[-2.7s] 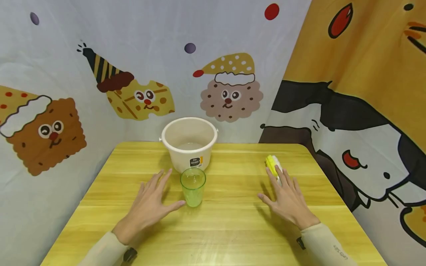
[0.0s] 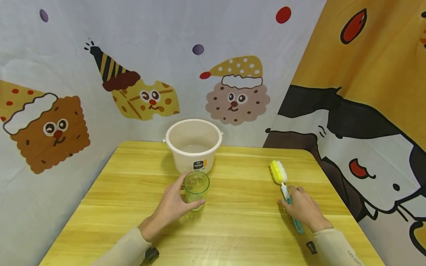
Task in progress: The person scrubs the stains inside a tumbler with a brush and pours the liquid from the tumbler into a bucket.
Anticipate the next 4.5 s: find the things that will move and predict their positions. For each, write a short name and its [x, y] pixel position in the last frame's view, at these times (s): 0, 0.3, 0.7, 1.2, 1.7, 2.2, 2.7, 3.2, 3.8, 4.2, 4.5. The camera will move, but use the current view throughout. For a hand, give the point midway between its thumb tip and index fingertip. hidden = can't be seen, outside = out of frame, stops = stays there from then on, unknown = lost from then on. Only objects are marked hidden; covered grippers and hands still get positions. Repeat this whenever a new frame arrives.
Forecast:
yellow sponge brush with teal handle: [286, 192] [286, 191] [286, 191] [285, 192] [283, 190] [280, 188] [277, 185] [274, 183] [272, 181] [268, 180] [266, 179]
right hand: [286, 194] [287, 195] [288, 198] [287, 200] [286, 199] [285, 195] [281, 192] [278, 189] [275, 187] [273, 185] [270, 184]

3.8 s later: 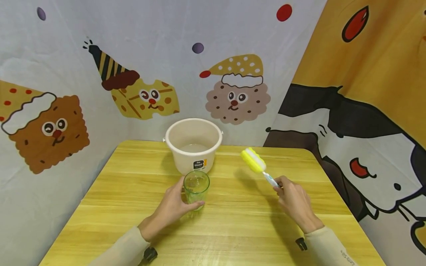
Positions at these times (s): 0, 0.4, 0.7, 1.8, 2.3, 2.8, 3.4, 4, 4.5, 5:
yellow sponge brush with teal handle: [272, 181] [269, 180] [267, 179] [258, 179] [253, 179] [248, 179] [243, 177] [237, 175] [234, 172] [231, 170]
right hand: [276, 186] [273, 184] [271, 184] [264, 183] [260, 183] [256, 183] [251, 179] [246, 174] [243, 170] [243, 165]

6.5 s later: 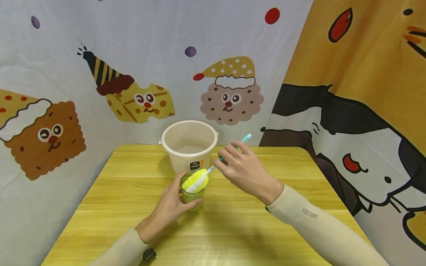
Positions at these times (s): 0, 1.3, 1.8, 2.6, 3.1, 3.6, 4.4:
yellow sponge brush with teal handle: [213, 167] [202, 171] [199, 174] [199, 181] stops
right hand: [222, 161] [205, 163] [200, 171] [200, 168] [195, 173] stops

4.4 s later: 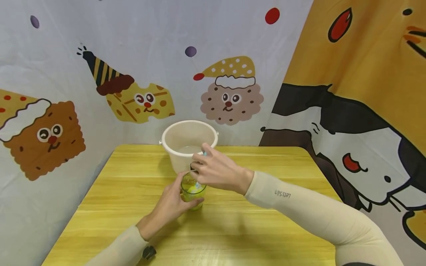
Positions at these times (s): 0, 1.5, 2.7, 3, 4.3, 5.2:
yellow sponge brush with teal handle: [199, 182] [200, 175] [198, 170] [198, 171] [203, 173] [203, 175]
right hand: [199, 172] [204, 163] [206, 156] [206, 156] [208, 163] [210, 164]

